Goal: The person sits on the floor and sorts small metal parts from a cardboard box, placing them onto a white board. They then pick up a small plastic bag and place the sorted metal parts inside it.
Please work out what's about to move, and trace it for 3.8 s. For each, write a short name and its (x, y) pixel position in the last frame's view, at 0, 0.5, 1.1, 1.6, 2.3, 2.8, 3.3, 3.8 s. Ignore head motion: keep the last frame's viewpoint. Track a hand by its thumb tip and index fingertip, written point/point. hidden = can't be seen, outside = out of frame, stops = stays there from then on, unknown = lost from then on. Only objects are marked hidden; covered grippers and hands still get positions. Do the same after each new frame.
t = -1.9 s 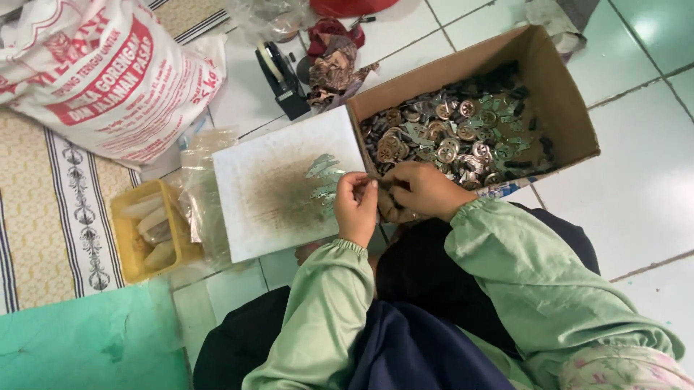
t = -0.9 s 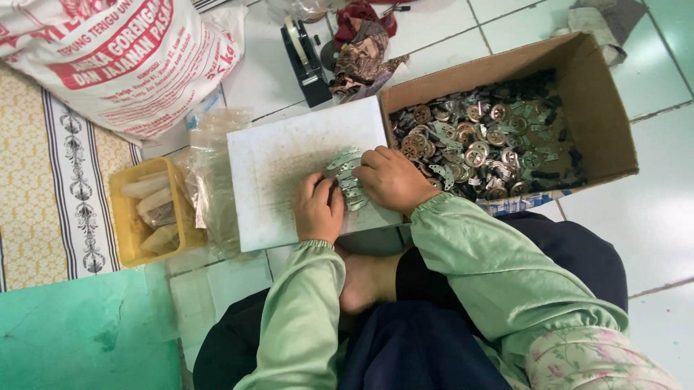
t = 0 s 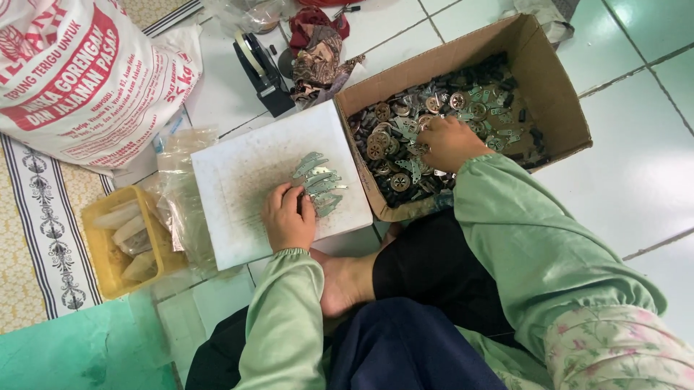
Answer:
right hand: (425, 157)/(422, 142) (431, 157)/(430, 149) (461, 143)/(463, 144) (458, 143)/(459, 145) (456, 143)/(459, 143) (454, 143)/(456, 138) stops

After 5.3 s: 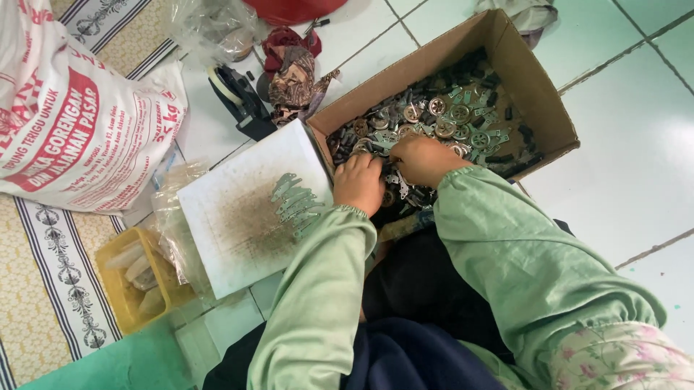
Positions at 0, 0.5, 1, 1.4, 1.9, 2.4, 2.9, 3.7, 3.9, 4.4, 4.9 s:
flat curved metal plate: hidden (392, 173) (303, 222) (293, 233) stops
left hand: (378, 179)/(379, 162) (384, 193)/(386, 178) (295, 254)/(284, 237) (289, 255)/(278, 239) (288, 257)/(281, 239) (288, 259)/(281, 240) (290, 258)/(282, 239) (297, 353)/(295, 328) (238, 326)/(232, 312) (151, 356)/(138, 355) (149, 354)/(136, 353)
right hand: (401, 162)/(394, 160) (403, 168)/(398, 170) (320, 217)/(313, 210) (300, 235)/(292, 231) (317, 209)/(310, 206) (308, 215)/(291, 212) (313, 217)/(294, 211) (303, 326)/(297, 319) (301, 314)/(293, 311) (220, 299)/(212, 298) (220, 301)/(212, 292)

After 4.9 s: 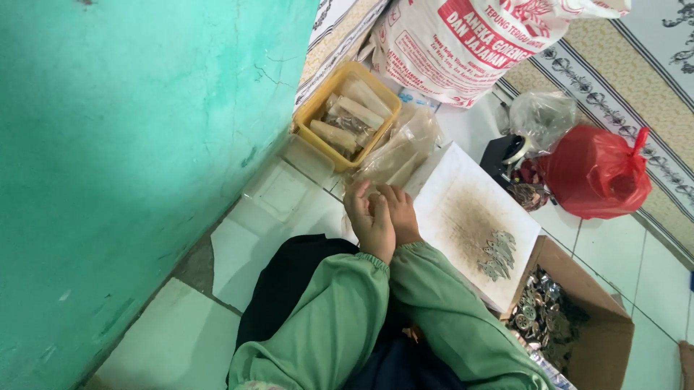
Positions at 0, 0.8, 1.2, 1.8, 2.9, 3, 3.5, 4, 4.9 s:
small clear plastic bag: (363, 193) (506, 337) (482, 329) (468, 349) (487, 300) (487, 301) (489, 297) (488, 300) (536, 304)
flat curved metal plate: (489, 271) (489, 271) (489, 271) (489, 271) (481, 266) (480, 265) (502, 291) hidden hidden
flat curved metal plate: hidden hidden hidden hidden hidden hidden (536, 281) (536, 281) (491, 271)
left hand: (380, 195)/(369, 179) (493, 355)/(500, 337) (477, 310)/(471, 324) outside/(492, 388) (475, 302)/(476, 303) (475, 302)/(476, 303) (475, 288)/(473, 287) (477, 292)/(477, 292) (517, 294)/(520, 293)
right hand: (370, 211)/(372, 199) (511, 336)/(515, 340) (474, 366)/(474, 354) (468, 347)/(469, 357) (478, 277)/(486, 269) (479, 276)/(485, 270) (506, 293)/(512, 291) (510, 340)/(505, 310) (473, 283)/(485, 274)

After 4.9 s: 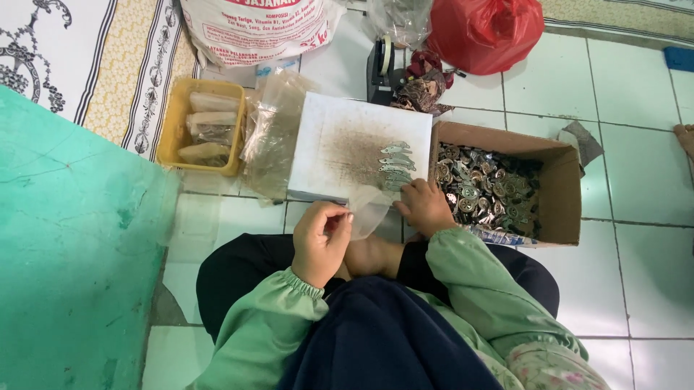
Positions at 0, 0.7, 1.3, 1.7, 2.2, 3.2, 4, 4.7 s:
small clear plastic bag: (368, 212) (365, 212) (367, 197) (362, 219) (363, 223) (356, 228) stops
flat curved metal plate: (397, 185) (376, 211) hidden hidden hidden hidden hidden hidden
flat curved metal plate: (397, 177) (397, 177) (399, 176) (395, 184) (390, 202) hidden hidden hidden
flat curved metal plate: (397, 169) (397, 169) (397, 169) (397, 169) (397, 169) (399, 175) (387, 203) hidden
left hand: (349, 212)/(348, 211) (357, 216)/(356, 215) (353, 204)/(353, 204) (344, 219)/(343, 216) (347, 224)/(345, 222) (343, 227)/(343, 227) (340, 229)/(338, 227) (348, 232)/(346, 229)
right hand: (395, 202)/(404, 188) (404, 215)/(389, 213) (406, 194)/(408, 180) (393, 206)/(407, 180) (397, 207)/(399, 205) (405, 180)/(409, 176) (395, 207)/(398, 211) (379, 211)/(365, 209)

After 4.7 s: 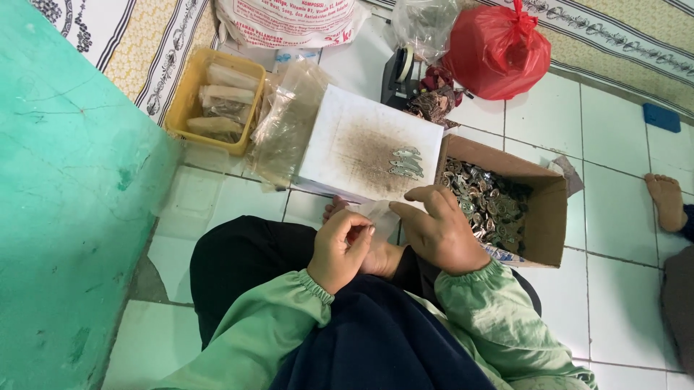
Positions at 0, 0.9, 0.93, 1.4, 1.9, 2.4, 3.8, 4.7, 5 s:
small clear plastic bag: (377, 220) (376, 221) (377, 222) (379, 225) (377, 225) (386, 228) stops
flat curved metal plate: (406, 173) (402, 174) (402, 175) (403, 179) (400, 179) (396, 217) hidden hidden hidden
flat curved metal plate: (407, 167) (407, 167) (407, 167) (407, 167) (407, 167) (407, 167) (403, 175) (394, 179) (400, 214)
right hand: (407, 209)/(394, 205) (402, 189)/(405, 182) (403, 189)/(405, 182) (407, 187)/(408, 183) (406, 189)/(404, 183) (418, 220)/(407, 226) (400, 188)/(404, 172) (405, 182)/(401, 180) (418, 210)/(411, 209)

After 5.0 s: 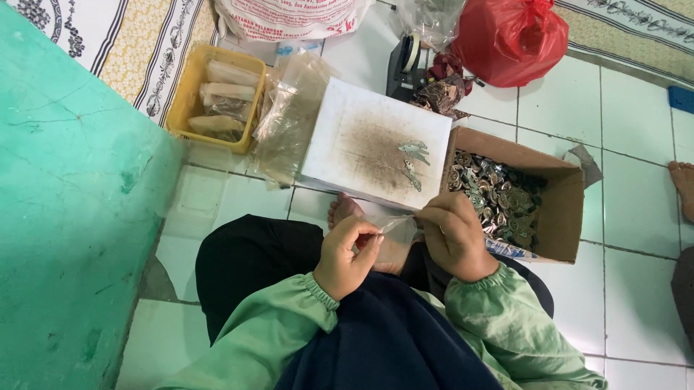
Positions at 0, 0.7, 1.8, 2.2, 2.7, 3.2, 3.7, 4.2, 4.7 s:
small clear plastic bag: (393, 236) (390, 239) (392, 235) (393, 236) (389, 233) (388, 233) (389, 236) (403, 257) (400, 254)
flat curved metal plate: (403, 218) (394, 232) (399, 226) (397, 230) (394, 234) (393, 228) hidden hidden hidden
left hand: (381, 233)/(380, 232) (380, 239)/(378, 238) (380, 237)/(379, 237) (380, 237)/(379, 237) (377, 236)/(377, 234) (376, 237)/(375, 234) (375, 240)/(376, 238) (388, 249)/(388, 249) (377, 245)/(393, 248)
right hand: (423, 213)/(416, 212) (419, 228)/(407, 229) (423, 225)/(410, 226) (422, 227)/(408, 229) (418, 231)/(405, 233) (420, 225)/(409, 226) (401, 248)/(396, 229) (440, 194)/(437, 188) (414, 187)/(418, 181)

